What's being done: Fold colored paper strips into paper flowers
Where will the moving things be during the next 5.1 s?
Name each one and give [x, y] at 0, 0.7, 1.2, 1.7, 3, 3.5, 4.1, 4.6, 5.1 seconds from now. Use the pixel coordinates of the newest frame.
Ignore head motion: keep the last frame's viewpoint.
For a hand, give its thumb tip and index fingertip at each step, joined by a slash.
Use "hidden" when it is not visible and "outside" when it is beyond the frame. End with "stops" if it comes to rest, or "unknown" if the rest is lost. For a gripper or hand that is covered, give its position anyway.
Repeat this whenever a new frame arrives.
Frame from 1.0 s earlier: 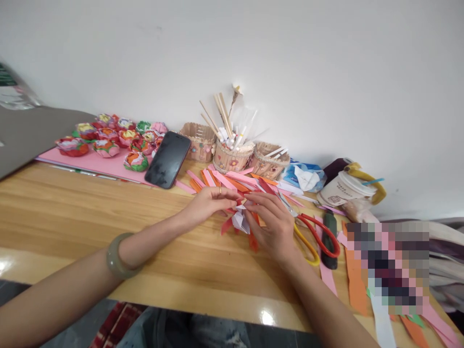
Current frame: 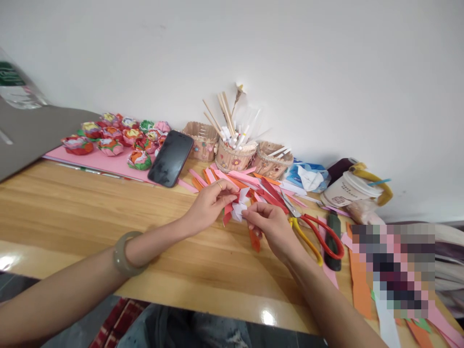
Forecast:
lavender and red paper flower: [239, 207] [239, 202] [239, 201] [240, 211] [238, 207] [239, 214] [241, 212] [239, 208] [230, 213]
right hand: [240, 211]/[249, 222] [240, 215]/[248, 224] [254, 208]/[249, 204] [251, 219]/[240, 218] [246, 209]/[238, 207] [245, 206]/[245, 212] [243, 217]/[237, 209] [245, 212]/[238, 208] [237, 224]/[232, 211]

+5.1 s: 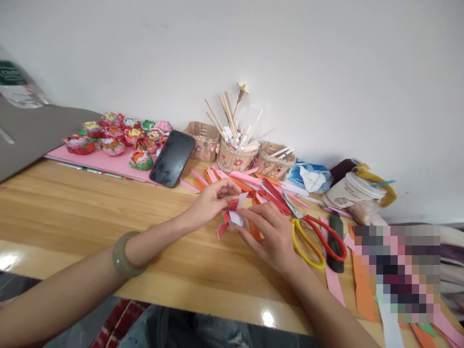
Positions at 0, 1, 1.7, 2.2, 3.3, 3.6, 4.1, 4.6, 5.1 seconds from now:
lavender and red paper flower: [233, 215] [235, 224] [249, 209] [250, 209] [241, 217] [238, 232] [239, 228] [240, 221] [235, 224]
left hand: [242, 198]/[237, 195] [246, 211]/[238, 202] [244, 210]/[257, 201] [243, 212]/[254, 206] [249, 217]/[242, 213] [245, 218]/[240, 216] [247, 216]/[242, 212] [240, 208]/[242, 208] [239, 212]/[239, 209]
right hand: [240, 225]/[235, 212] [246, 211]/[241, 207] [256, 211]/[251, 200] [257, 212]/[255, 203] [251, 218]/[255, 224] [248, 221]/[254, 223] [247, 215]/[251, 216] [248, 214]/[245, 214] [245, 215]/[241, 219]

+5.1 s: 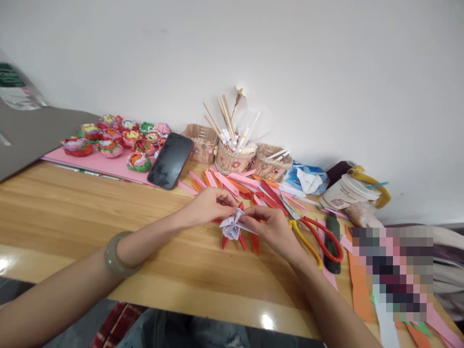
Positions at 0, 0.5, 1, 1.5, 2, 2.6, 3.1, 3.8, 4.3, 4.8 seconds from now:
lavender and red paper flower: [233, 225] [234, 228] [242, 223] [240, 212] [237, 209] [243, 200] [245, 209] [248, 204] [251, 204] [247, 207]
left hand: [236, 214]/[237, 211] [238, 217]/[235, 215] [244, 205]/[244, 201] [242, 202]/[238, 201] [235, 195]/[234, 195] [235, 188]/[228, 189] [236, 197]/[239, 187] [241, 206]/[243, 190] [240, 210]/[253, 205] [242, 212]/[246, 197]
right hand: [242, 217]/[238, 221] [243, 219]/[242, 225] [251, 214]/[246, 216] [246, 208]/[249, 223] [244, 211]/[251, 227] [235, 219]/[251, 189] [242, 217]/[244, 193] [246, 213]/[245, 199] [249, 213]/[248, 208] [246, 222]/[247, 210]

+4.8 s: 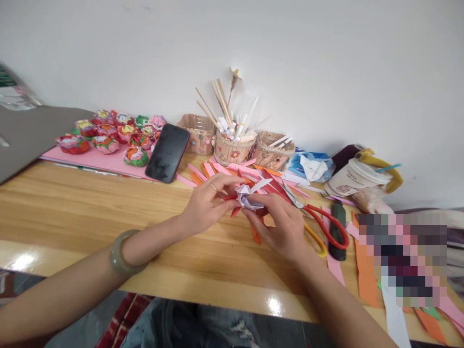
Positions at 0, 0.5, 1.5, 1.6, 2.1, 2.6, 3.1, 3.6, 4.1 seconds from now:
lavender and red paper flower: [246, 196] [241, 198] [237, 210] [236, 210] [238, 209] [238, 215] [243, 219] [240, 214] [239, 211]
left hand: [241, 202]/[245, 186] [238, 189]/[236, 177] [244, 205]/[241, 191] [244, 205]/[238, 191] [243, 203]/[234, 199] [246, 207]/[240, 202] [244, 204]/[241, 200] [242, 202]/[239, 202] [241, 194]/[241, 192]
right hand: [246, 211]/[246, 199] [250, 211]/[243, 215] [248, 200]/[240, 191] [248, 201]/[239, 193] [245, 200]/[244, 197] [247, 200]/[251, 204] [245, 201]/[248, 203] [251, 201]/[250, 205] [253, 202]/[249, 205]

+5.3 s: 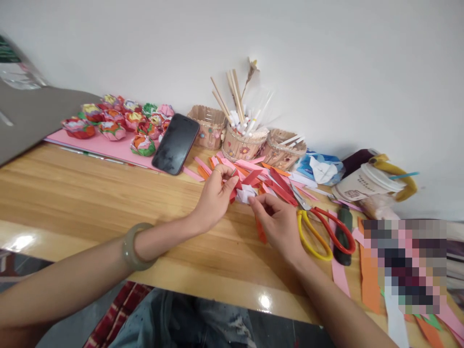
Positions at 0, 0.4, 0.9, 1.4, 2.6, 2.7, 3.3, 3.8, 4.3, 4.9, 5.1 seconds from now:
lavender and red paper flower: [245, 191] [251, 187] [254, 194] [257, 192] [255, 195] [253, 197] [256, 200] [252, 187] [253, 190] [251, 197] [249, 204]
left hand: [236, 176]/[234, 179] [240, 173]/[238, 177] [245, 175]/[245, 172] [256, 196]/[261, 180] [261, 205]/[249, 186] [260, 211]/[251, 195] [255, 216]/[253, 205] [245, 190]/[245, 185] [245, 189]/[245, 189] [249, 185]/[246, 189] [249, 190]/[247, 192]
right hand: [250, 199]/[252, 212] [241, 215]/[262, 171] [250, 204]/[249, 181] [257, 200]/[254, 178] [257, 200]/[253, 190] [256, 200]/[251, 190] [258, 198]/[251, 194] [265, 195]/[265, 193] [261, 193]/[259, 192] [267, 200]/[257, 198] [266, 206]/[258, 199]

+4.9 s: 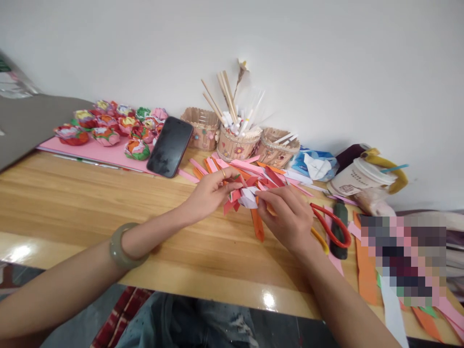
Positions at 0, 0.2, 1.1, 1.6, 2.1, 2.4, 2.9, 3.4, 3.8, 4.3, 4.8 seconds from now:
lavender and red paper flower: [246, 196] [244, 203] [235, 209] [238, 202] [239, 202] [242, 207] [243, 207] [248, 198] [247, 188] [250, 193] [250, 199]
left hand: [243, 185]/[241, 188] [244, 190]/[242, 191] [246, 189]/[240, 193] [241, 190]/[242, 186] [244, 186]/[238, 191] [247, 189]/[238, 193] [248, 192]/[243, 197] [249, 211]/[257, 182] [247, 200]/[250, 181] [246, 201]/[256, 182] [246, 201]/[260, 188]
right hand: [261, 198]/[252, 197] [260, 204]/[252, 198] [248, 217]/[242, 214] [254, 203]/[247, 198] [233, 220]/[236, 189] [231, 215]/[238, 196] [240, 208]/[243, 208] [246, 202]/[248, 186] [250, 198]/[256, 176] [254, 200]/[253, 191] [250, 205]/[252, 202]

